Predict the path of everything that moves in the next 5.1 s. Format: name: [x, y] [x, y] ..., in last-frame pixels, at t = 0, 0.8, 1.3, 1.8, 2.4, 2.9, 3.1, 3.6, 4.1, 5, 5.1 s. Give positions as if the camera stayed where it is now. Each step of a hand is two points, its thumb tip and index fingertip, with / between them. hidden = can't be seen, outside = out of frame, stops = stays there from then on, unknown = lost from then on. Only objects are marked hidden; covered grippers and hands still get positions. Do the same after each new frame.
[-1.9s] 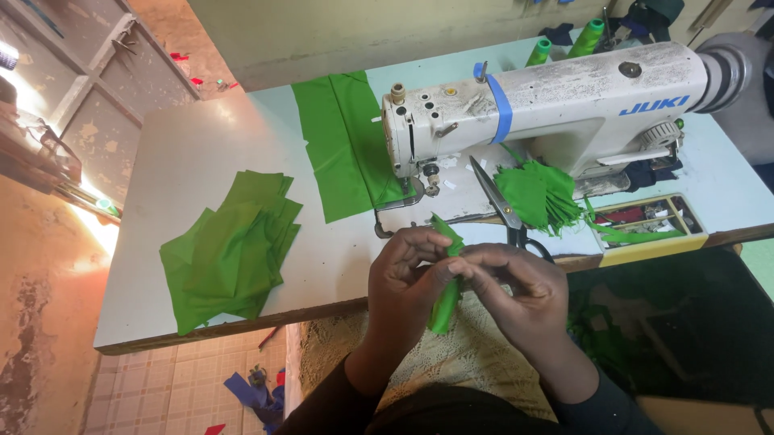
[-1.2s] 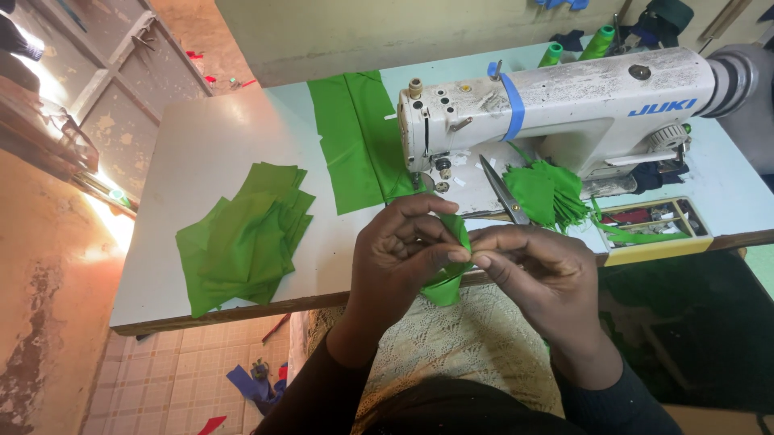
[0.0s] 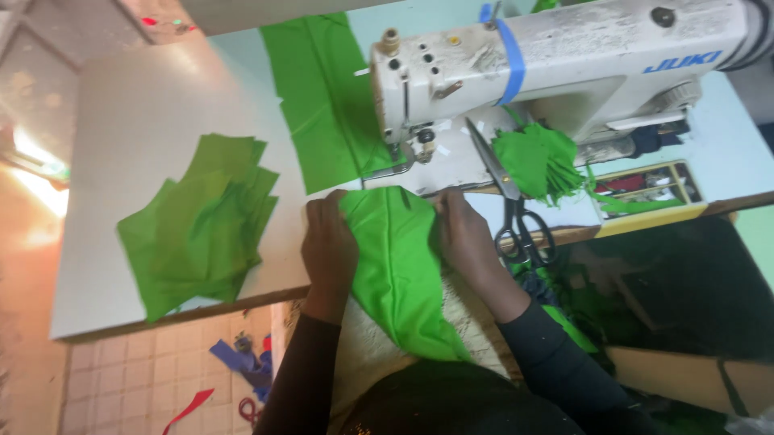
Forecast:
long green fabric panel: [397, 263] [398, 229] [408, 252] [397, 244] [399, 239] [394, 229] [392, 219] [385, 216] [356, 193] [362, 194] [366, 189]
small white label: hidden hidden hidden hidden hidden hidden hidden hidden [418, 188] [410, 209] [413, 206]
left hand: [339, 215]/[343, 192] [504, 226]/[511, 184] [408, 192]/[399, 180] [395, 191]/[389, 173] [412, 195]/[397, 167] [404, 170]/[387, 145] [402, 164]/[385, 142] [403, 164]/[382, 131] [413, 198]/[420, 178] [407, 210]/[401, 207] [407, 209]/[398, 201]
right hand: [444, 209]/[443, 203] [526, 207]/[524, 202] [441, 220]/[437, 210] [425, 218]/[424, 213] [476, 195]/[480, 185] [604, 135]/[607, 115] [590, 144]/[588, 138] [499, 152]/[496, 137] [444, 175]/[453, 170] [428, 269]/[424, 255] [430, 270]/[422, 255]

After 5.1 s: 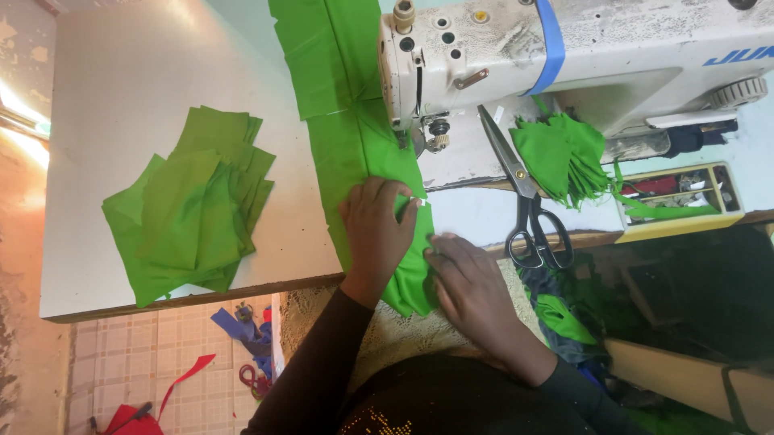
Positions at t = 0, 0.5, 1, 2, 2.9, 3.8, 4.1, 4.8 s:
long green fabric panel: [369, 187] [362, 183] [365, 144] [359, 149] [359, 149] [359, 149] [350, 142] [354, 136]
small green fabric piece: hidden hidden hidden [557, 168] [436, 255] [406, 212] [415, 198] [405, 212]
left hand: [413, 204]/[404, 196] [406, 201]/[397, 203] [387, 134]/[372, 134] [453, 221]/[477, 208] [406, 259]/[406, 252] [392, 245]/[380, 256] [415, 211]/[419, 203] [414, 218]/[410, 206]
right hand: [434, 274]/[427, 257] [420, 299]/[412, 267] [391, 238]/[391, 207] [595, 195]/[574, 196] [452, 238]/[446, 249] [425, 192]/[420, 184] [423, 188]/[419, 175] [431, 205]/[414, 187]

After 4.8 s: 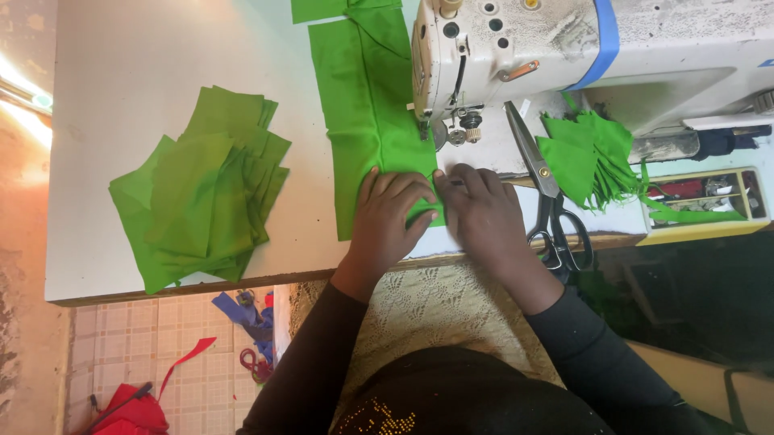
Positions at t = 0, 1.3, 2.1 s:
long green fabric panel: [377, 127] [360, 71] [340, 62]
small green fabric piece: [426, 208] [413, 151] hidden
left hand: [435, 214]/[432, 202] [421, 164]/[413, 154] [160, 185]/[160, 181]
right hand: [453, 201]/[436, 182] [677, 167]/[678, 139] [437, 244]/[418, 219]

